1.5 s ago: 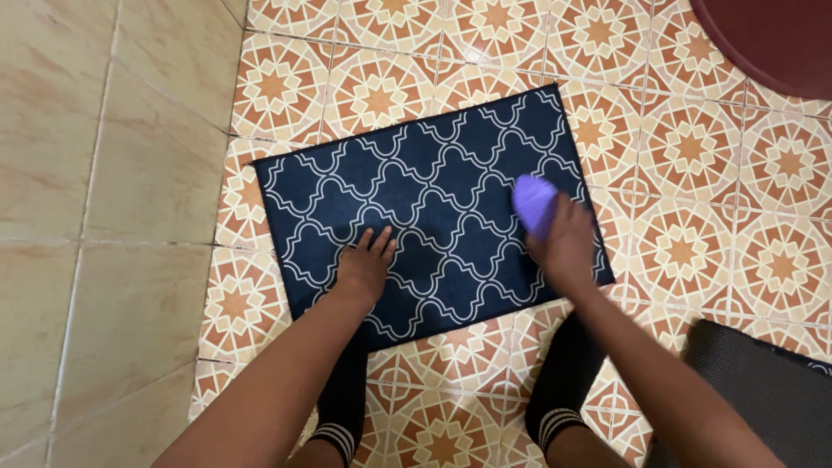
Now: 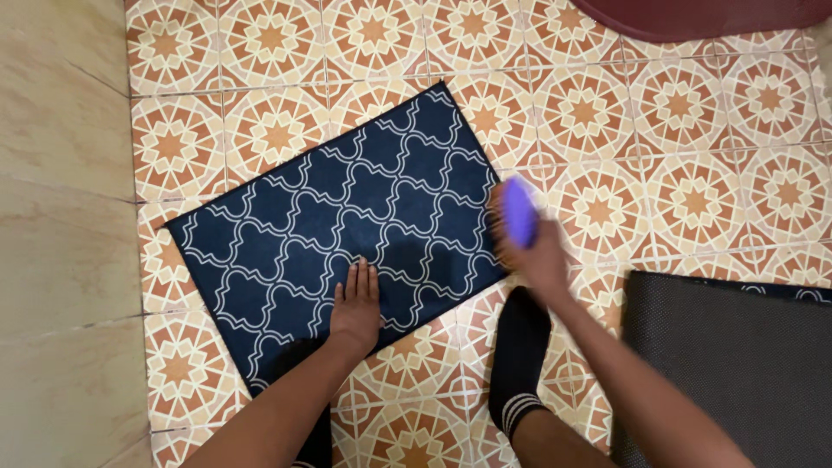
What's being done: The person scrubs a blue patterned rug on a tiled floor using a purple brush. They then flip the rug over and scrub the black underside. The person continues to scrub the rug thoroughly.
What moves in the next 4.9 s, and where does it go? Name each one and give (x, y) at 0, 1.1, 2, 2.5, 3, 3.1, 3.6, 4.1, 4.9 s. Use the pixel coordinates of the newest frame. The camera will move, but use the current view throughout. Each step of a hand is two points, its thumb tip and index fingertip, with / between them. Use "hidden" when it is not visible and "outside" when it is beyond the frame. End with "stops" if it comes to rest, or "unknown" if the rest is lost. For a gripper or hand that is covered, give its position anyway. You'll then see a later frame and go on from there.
blue patterned rug with black underside: (348, 237) (351, 236) (354, 247) (355, 258) stops
purple scrub brush: (516, 221) (513, 229) (452, 221) (511, 220) (412, 244) (394, 255) (523, 191) (500, 197) (577, 205)
left hand: (381, 319)/(371, 265) (377, 327)/(373, 267) (363, 316)/(373, 267) (376, 327)/(372, 274) (381, 327)/(374, 301) (382, 326)/(376, 302) (372, 326)/(374, 285) (370, 324)/(374, 293) (254, 304)/(203, 275)
right hand: (503, 238)/(531, 225) (511, 232)/(522, 226) (454, 245)/(462, 210) (511, 223)/(521, 213) (416, 272)/(424, 227) (395, 279)/(399, 232) (507, 201)/(533, 178) (491, 213)/(507, 184) (481, 223)/(506, 190)

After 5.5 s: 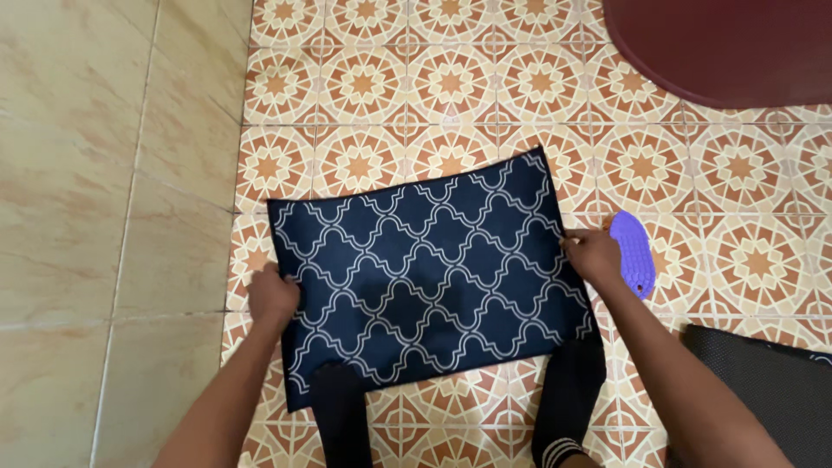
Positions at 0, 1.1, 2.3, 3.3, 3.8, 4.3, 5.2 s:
blue patterned rug with black underside: (426, 278) (449, 212) (445, 246) stops
purple scrub brush: (630, 255) (630, 255) (630, 255) (629, 249) (614, 254) (476, 299) (529, 267)
left hand: (293, 274)/(278, 268) (315, 269)/(310, 256) (296, 317)/(294, 316) (422, 327)/(429, 289) (426, 342)/(456, 308) (431, 325)/(440, 285) (428, 320)/(441, 284)
right hand: (562, 238)/(569, 231) (574, 259)/(584, 236) (583, 293)/(595, 277) (618, 260)/(652, 241) (604, 248)/(638, 228) (475, 326)/(482, 280) (528, 292)/(543, 253)

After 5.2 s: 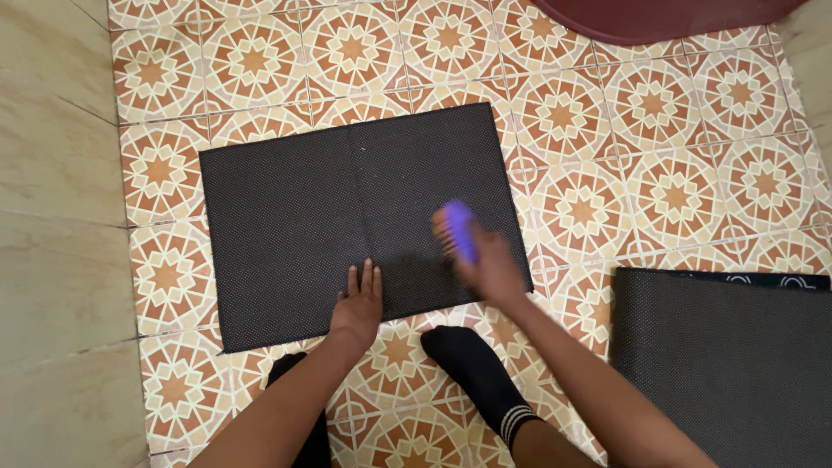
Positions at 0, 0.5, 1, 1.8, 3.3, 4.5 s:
purple scrub brush: (458, 237) (411, 261) (568, 209) (539, 207) (558, 201) (425, 241)
left hand: (366, 307)/(374, 267) (367, 306)/(375, 267) (372, 313)/(375, 266) (381, 319)/(373, 268) (380, 312)/(376, 269) (403, 302)/(383, 247)
right hand: (459, 262)/(469, 220) (421, 287)/(426, 241) (543, 219)/(583, 198) (528, 219)/(558, 191) (534, 214)/(571, 190) (427, 265)/(440, 222)

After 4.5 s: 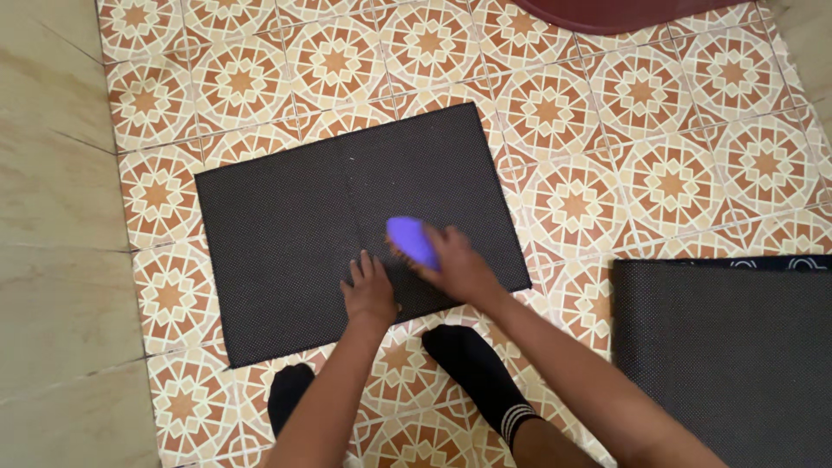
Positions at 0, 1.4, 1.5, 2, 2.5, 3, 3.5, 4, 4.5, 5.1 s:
purple scrub brush: (415, 246) (439, 229) (411, 252) (459, 228) (512, 214) (501, 216) (427, 262) (558, 218) (510, 248) (444, 273)
right hand: (417, 269)/(428, 226) (444, 261)/(456, 214) (415, 276)/(414, 232) (458, 255)/(475, 211) (496, 229)/(525, 199) (495, 237)/(516, 202) (435, 282)/(443, 243) (543, 235)/(577, 212) (509, 280)/(521, 236) (443, 304)/(443, 252)

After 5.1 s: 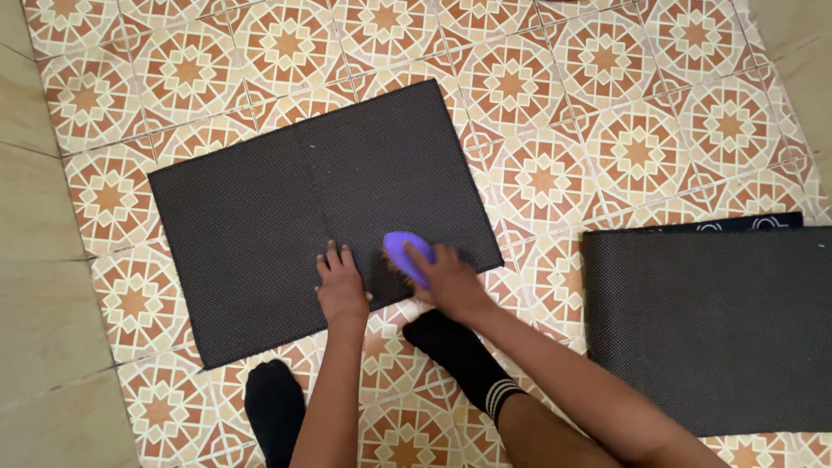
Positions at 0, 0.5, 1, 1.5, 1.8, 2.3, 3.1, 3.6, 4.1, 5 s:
purple scrub brush: (412, 261) (553, 193) (463, 232) (464, 229) (443, 248) (457, 213) (432, 226) (375, 332) (478, 199) (464, 220)
left hand: (370, 297)/(343, 244) (368, 296)/(341, 243) (367, 299)/(342, 246) (342, 303)/(345, 249) (342, 301)/(331, 248) (346, 302)/(298, 253) unknown
right hand: (413, 292)/(409, 239) (537, 205)/(573, 177) (470, 262)/(477, 212) (468, 262)/(480, 205) (457, 272)/(457, 222) (456, 240)/(474, 189) (440, 260)/(445, 212) (402, 347)/(366, 314) (474, 227)/(493, 176) (465, 249)/(479, 198)

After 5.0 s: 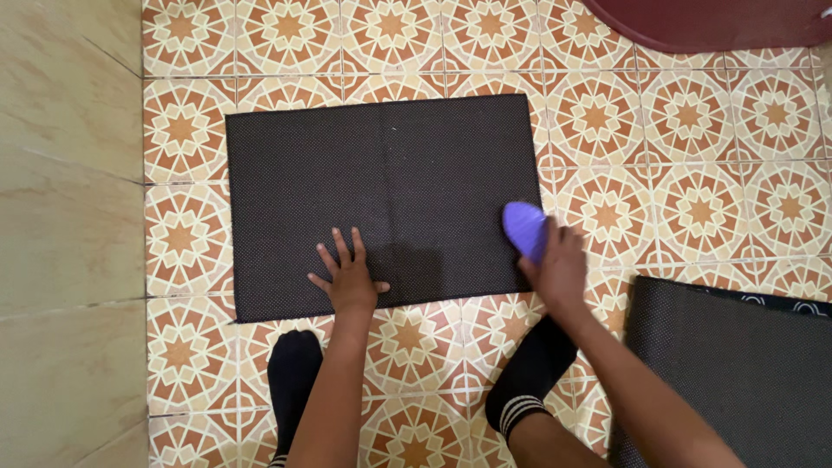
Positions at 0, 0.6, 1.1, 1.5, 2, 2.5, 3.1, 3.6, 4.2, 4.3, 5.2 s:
purple scrub brush: (530, 234) (497, 222) (421, 285) (480, 246) (433, 317) (533, 223) (453, 281) (535, 247) (453, 267) (509, 252) (541, 230)
left hand: (388, 289)/(355, 228) (372, 282)/(357, 227) (356, 283)/(357, 229) (346, 271)/(355, 227) (344, 273)/(355, 227) unknown
right hand: (523, 263)/(552, 216) (495, 254)/(518, 203) (438, 309)/(429, 267) (485, 275)/(496, 229) (454, 336)/(436, 294) (523, 251)/(549, 208) (450, 317)/(467, 263) (527, 271)/(559, 232) (455, 296)/(469, 243) (504, 283)/(527, 234) (533, 249)/(563, 211)

